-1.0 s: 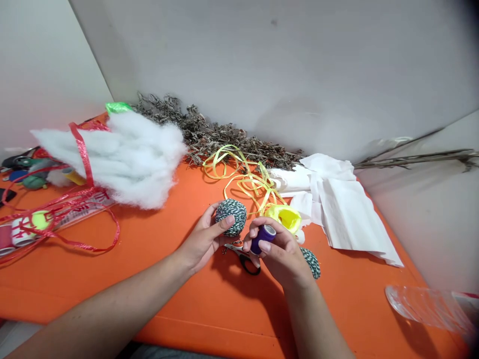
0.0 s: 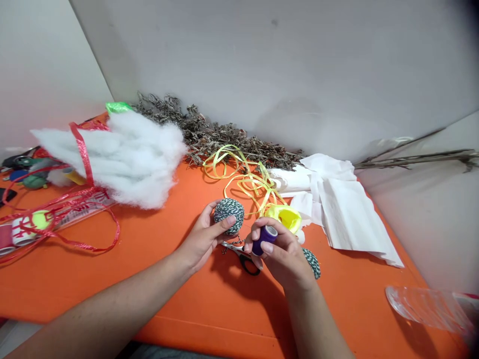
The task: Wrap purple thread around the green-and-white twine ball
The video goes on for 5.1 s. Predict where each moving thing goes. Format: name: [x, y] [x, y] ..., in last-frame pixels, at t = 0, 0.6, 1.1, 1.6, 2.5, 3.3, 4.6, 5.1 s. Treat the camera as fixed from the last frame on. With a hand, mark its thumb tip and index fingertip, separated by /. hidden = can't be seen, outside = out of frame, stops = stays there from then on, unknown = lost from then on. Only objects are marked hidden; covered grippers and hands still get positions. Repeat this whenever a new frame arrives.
purple thread spool: [264, 239] [262, 239] [260, 237] [260, 238] [261, 240] [256, 241] [267, 238] [281, 231]
left hand: [235, 216]/[227, 203] [234, 214]/[228, 205] [232, 214]/[233, 208] [233, 213]/[243, 217] unknown
right hand: [261, 244]/[257, 224] [258, 241]/[254, 223] [258, 240]/[252, 223] [258, 240]/[252, 224] [258, 243]/[256, 225] [252, 246]/[250, 224] [261, 222]/[262, 221] [271, 218]/[277, 221]

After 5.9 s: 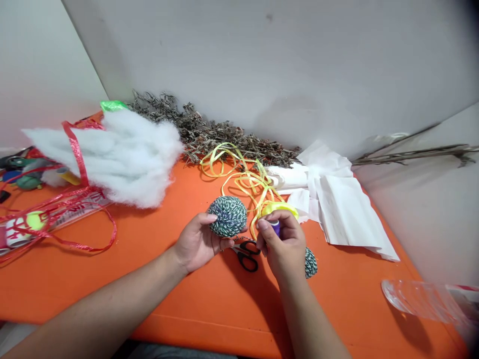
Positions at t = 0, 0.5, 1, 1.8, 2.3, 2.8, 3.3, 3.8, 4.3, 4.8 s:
green-and-white twine ball: [228, 216] [225, 218] [226, 217] [226, 217] [230, 221] [233, 224] [238, 220] [239, 224] [238, 222] [236, 220]
left hand: [219, 217]/[233, 211] [214, 216]/[231, 211] [215, 211]/[231, 210] [216, 212]/[230, 210] [219, 213]/[238, 216] [224, 209]/[237, 214] [242, 227]/[239, 209] [240, 228]/[238, 211] [245, 231]/[241, 213] [244, 227]/[236, 211]
right hand: [258, 219]/[268, 221] [262, 213]/[263, 216] [274, 209]/[264, 219] [282, 210]/[272, 220] [249, 224]/[263, 224] [248, 230]/[261, 228] [248, 226]/[264, 226] [255, 222]/[262, 222] [254, 224]/[262, 222] [253, 226]/[261, 223]

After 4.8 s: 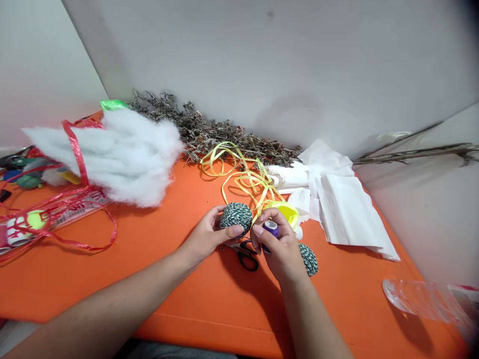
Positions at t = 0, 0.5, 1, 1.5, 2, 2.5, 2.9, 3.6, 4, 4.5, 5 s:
purple thread spool: [269, 232] [267, 231] [269, 232] [267, 229] [269, 230] [262, 231] [262, 231] [259, 233] stops
left hand: [244, 226]/[236, 210] [238, 221]/[238, 211] [234, 217]/[238, 211] [230, 213]/[239, 211] [224, 208]/[237, 211] [234, 218]/[239, 214] [229, 212]/[236, 213] [222, 205]/[234, 208] [219, 204]/[232, 206] [222, 205]/[235, 209] [224, 206]/[238, 209]

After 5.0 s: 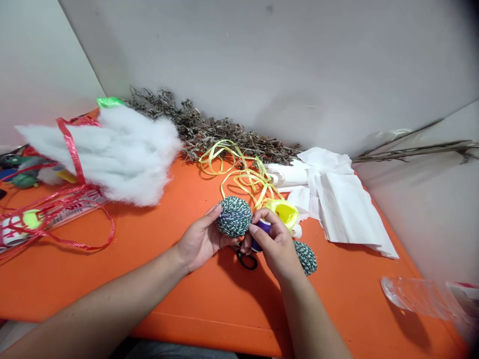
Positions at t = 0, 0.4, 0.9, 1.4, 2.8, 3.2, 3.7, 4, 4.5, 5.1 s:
purple thread spool: [260, 234] [259, 233] [253, 233] [252, 230] [256, 233] [254, 232] [254, 231] stops
left hand: [223, 205]/[237, 208] [228, 207]/[233, 200] [237, 221]/[232, 209] [233, 217]/[231, 207] [222, 207]/[233, 210] [234, 219]/[235, 215] [227, 211]/[237, 216] [227, 210]/[231, 206] [238, 221]/[233, 210] [229, 210]/[228, 203]
right hand: [249, 224]/[254, 224] [246, 223]/[252, 223] [242, 226]/[247, 224] [242, 224]/[246, 220] [242, 226]/[249, 226] stops

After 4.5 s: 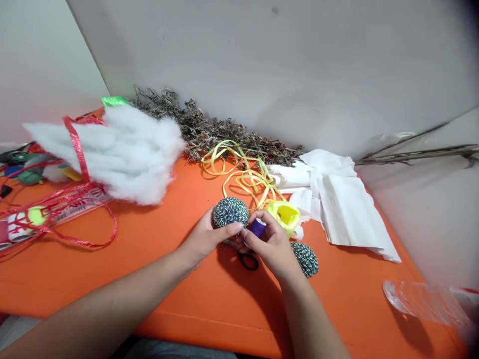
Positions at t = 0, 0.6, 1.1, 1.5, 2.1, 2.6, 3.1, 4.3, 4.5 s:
green-and-white twine ball: [231, 215] [228, 211] [229, 213] [234, 219] [235, 223] [229, 219] [223, 211] [196, 190] [199, 192]
purple thread spool: [255, 230] [253, 229] [260, 225] [265, 226] [265, 229] [271, 222] [271, 219] [259, 213] [247, 218]
left hand: [240, 221]/[235, 210] [231, 210]/[230, 204] [228, 206]/[232, 206] [228, 206]/[242, 220] [231, 211]/[236, 210] [234, 212]/[236, 212] [219, 202]/[227, 205] [193, 181]/[197, 182] [195, 181]/[199, 182]
right hand: [240, 228]/[249, 225] [242, 229]/[249, 221] [249, 227]/[256, 217] [252, 227]/[260, 216] [252, 235]/[259, 221] [264, 219]/[268, 210] [263, 213]/[268, 209] [254, 215]/[262, 202] [240, 221]/[241, 212]

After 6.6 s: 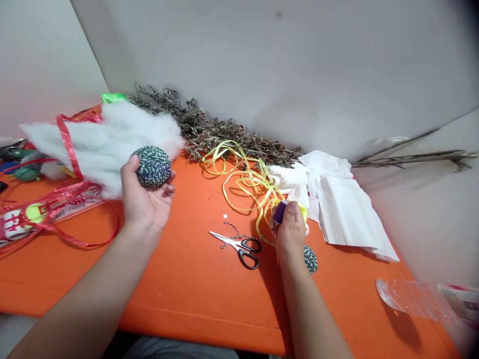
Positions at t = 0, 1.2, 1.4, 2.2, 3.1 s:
green-and-white twine ball: [151, 167] [99, 153] [66, 152] [91, 152] [226, 210]
purple thread spool: [281, 212] [288, 208] [272, 211] [267, 215] hidden
left hand: [140, 156]/[154, 157] [86, 147]/[97, 143] [38, 144]/[78, 138] [64, 146]/[87, 140] [226, 205]/[231, 204]
right hand: [294, 200]/[280, 209] [303, 200]/[291, 205] [271, 201]/[274, 205] [256, 213]/[265, 205] [236, 238]/[252, 199]

